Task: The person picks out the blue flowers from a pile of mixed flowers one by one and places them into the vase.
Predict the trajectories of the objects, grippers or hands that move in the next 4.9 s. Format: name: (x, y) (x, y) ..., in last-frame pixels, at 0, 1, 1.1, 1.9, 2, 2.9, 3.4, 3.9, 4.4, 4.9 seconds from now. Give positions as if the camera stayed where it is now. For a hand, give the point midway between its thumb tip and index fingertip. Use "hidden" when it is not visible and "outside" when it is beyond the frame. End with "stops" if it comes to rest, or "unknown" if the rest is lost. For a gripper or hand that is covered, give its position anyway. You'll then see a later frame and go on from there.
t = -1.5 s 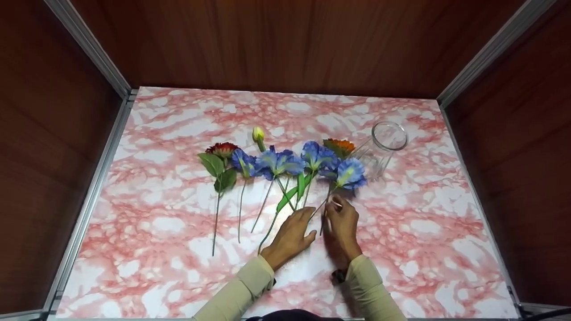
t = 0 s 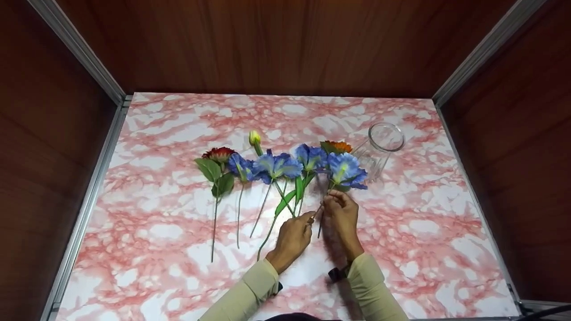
blue iris flower: (343, 174) (363, 169) (366, 169) (397, 160) (405, 157) (430, 152) (445, 150) (461, 150) (473, 151) (487, 150)
left hand: (316, 217) (327, 209) (329, 207) (340, 203) (343, 201) (350, 195) (352, 190) (354, 183) (354, 179) (356, 175)
right hand: (333, 192) (347, 187) (350, 186) (374, 174) (379, 172) (399, 163) (410, 159) (421, 156) (430, 154) (439, 151)

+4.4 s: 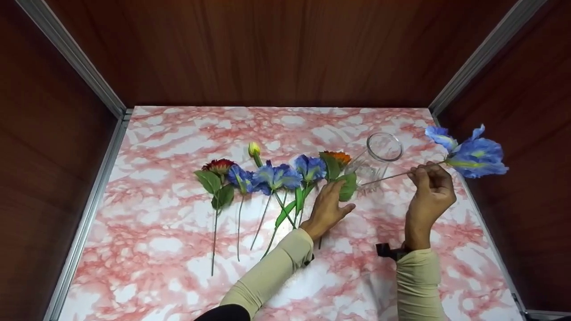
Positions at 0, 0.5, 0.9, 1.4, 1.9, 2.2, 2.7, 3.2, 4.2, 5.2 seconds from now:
blue iris flower: (470, 160) (484, 159) (496, 158) (504, 158) (507, 158) (503, 156) (494, 154) (481, 149) (459, 147) (441, 148)
left hand: (354, 189) (355, 185) (357, 181) (359, 178) (360, 175) (361, 172) (364, 167) (365, 165) (372, 163) (372, 165)
right hand: (428, 163) (437, 160) (443, 158) (450, 156) (451, 153) (449, 152) (443, 150) (437, 149) (423, 150) (408, 152)

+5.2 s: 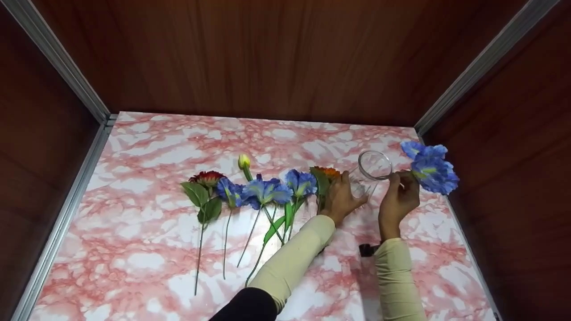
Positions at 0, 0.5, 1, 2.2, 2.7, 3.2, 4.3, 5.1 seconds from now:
blue iris flower: (431, 169) (418, 168) (411, 180) (375, 148) stops
left hand: (361, 182) (362, 182) (362, 182) (362, 183) (361, 181) (357, 180) (336, 192) (304, 214)
right hand: (399, 172) (391, 172) (392, 172) (393, 176) (380, 184) (373, 189) (342, 207) (318, 223)

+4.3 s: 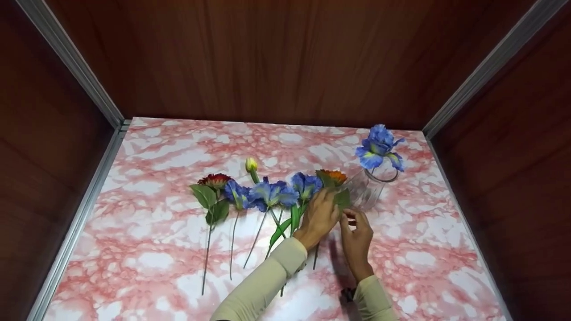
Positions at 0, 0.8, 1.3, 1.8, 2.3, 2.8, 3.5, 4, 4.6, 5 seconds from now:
blue iris flower: (306, 187) (306, 187) (306, 187) (306, 187) (307, 188) (306, 187) (316, 176) (349, 163) (383, 153) (395, 156)
left hand: (341, 195) (310, 217) (301, 228) (296, 232) (295, 230) (296, 231) (300, 226) (307, 220) (317, 214) (320, 215)
right hand: (348, 210) (323, 225) (311, 232) (306, 228) (303, 222) (304, 221) (315, 215) (332, 205) (358, 197) (367, 196)

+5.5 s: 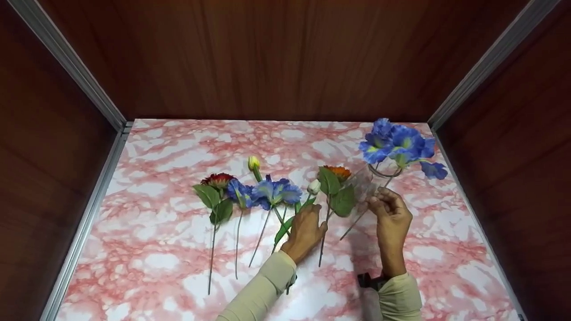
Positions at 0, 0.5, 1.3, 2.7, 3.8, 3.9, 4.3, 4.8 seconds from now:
blue iris flower: (410, 150) (425, 149) (461, 140) (513, 113) (524, 103) (523, 102) (522, 101) (512, 104)
left hand: (327, 211) (329, 211) (337, 206) (345, 199) (357, 188) (359, 187) (362, 186) (364, 185)
right hand: (380, 191) (392, 188) (416, 176) (447, 152) (454, 141) stops

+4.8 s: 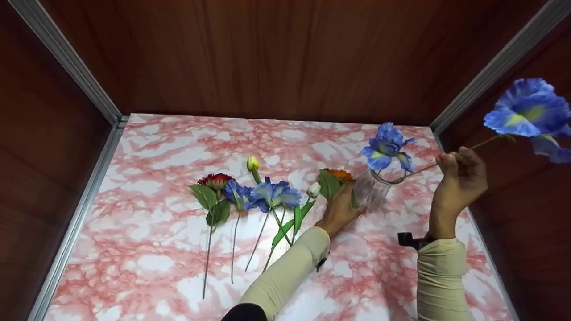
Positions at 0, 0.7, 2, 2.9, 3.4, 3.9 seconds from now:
blue iris flower: (525, 115) (492, 127) (459, 136) (438, 158) stops
right hand: (458, 149) (435, 156) (415, 162) (414, 165) (410, 166) (409, 172)

